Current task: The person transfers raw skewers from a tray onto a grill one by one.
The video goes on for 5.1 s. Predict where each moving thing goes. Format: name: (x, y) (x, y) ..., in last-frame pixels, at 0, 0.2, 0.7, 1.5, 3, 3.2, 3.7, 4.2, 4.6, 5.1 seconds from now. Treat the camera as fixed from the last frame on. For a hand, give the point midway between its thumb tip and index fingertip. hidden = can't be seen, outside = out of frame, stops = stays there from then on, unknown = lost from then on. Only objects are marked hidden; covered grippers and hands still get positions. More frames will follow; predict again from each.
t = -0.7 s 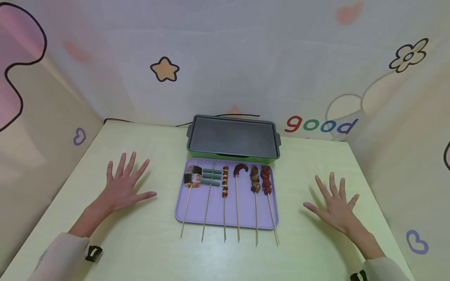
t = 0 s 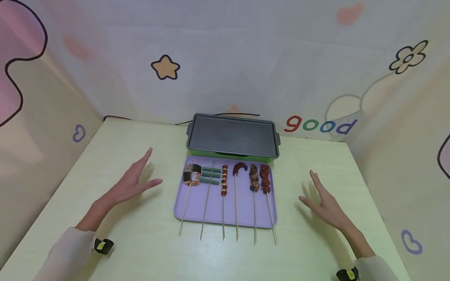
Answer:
red meat skewer: (266, 188) (266, 188) (266, 188) (266, 188) (268, 188) (270, 187) (285, 184) (293, 172) (293, 162) (287, 151)
left hand: (163, 163) (168, 165) (180, 174) (185, 185) stops
right hand: (302, 180) (298, 181) (287, 191) (275, 212) (276, 216) (278, 216) (291, 214) (296, 201) (296, 190) (289, 180)

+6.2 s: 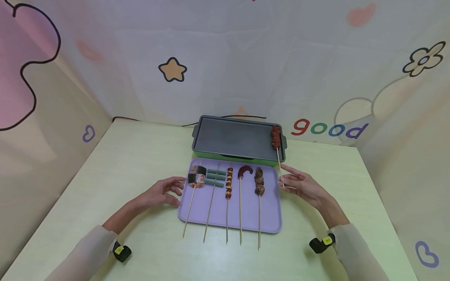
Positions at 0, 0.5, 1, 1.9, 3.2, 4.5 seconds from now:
brown meat skewer: (259, 190) (259, 190) (259, 190) (259, 190) (265, 189) (265, 183)
right hand: (280, 170) (283, 174) (285, 199) (260, 221) (269, 221) (270, 220)

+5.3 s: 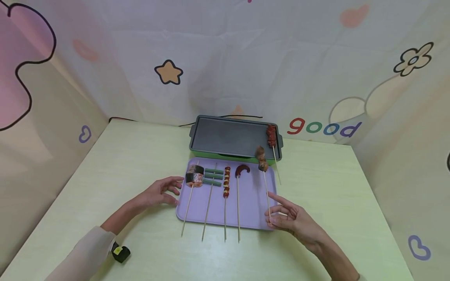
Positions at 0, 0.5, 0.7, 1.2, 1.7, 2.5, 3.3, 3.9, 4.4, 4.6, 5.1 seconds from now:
brown meat skewer: (263, 165) (264, 149) (263, 145) (262, 141) stops
right hand: (267, 201) (268, 180) (267, 173) (263, 165) (262, 166) (270, 194) (249, 221) (242, 215) (245, 214) (247, 214) (251, 219)

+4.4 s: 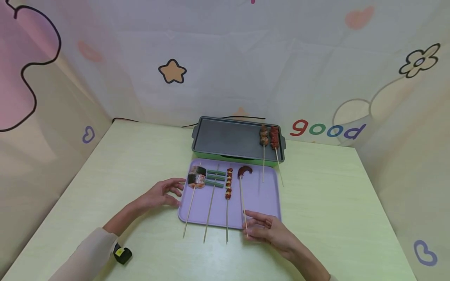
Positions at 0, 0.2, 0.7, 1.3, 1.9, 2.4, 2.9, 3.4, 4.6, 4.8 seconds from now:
curved red sausage skewer: (240, 176) (241, 174) (242, 174) (240, 166) (248, 147) (250, 133) stops
right hand: (247, 215) (249, 216) (253, 221) (253, 218) (254, 193) (253, 172) (249, 164) (248, 164) (282, 201) (284, 199)

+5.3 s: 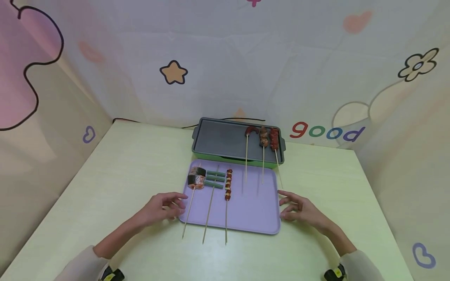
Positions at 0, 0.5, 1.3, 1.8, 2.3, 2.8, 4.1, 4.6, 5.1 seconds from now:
seaweed-wrapped salmon skewer: (195, 183) (195, 183) (197, 182) (196, 182) (187, 179) (174, 163) (205, 140) (207, 137) (207, 138)
left hand: (190, 201) (191, 214) (196, 211) (194, 210) (185, 209) (175, 194) (202, 164) (204, 163) unknown

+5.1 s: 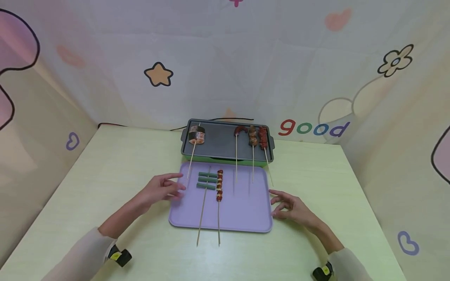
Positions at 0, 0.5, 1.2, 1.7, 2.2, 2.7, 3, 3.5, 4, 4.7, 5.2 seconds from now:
green vegetable skewer: (206, 186) (206, 186) (206, 185) (206, 186) (207, 184) (211, 179) (212, 167) (212, 144) (213, 135) (215, 138) (214, 139)

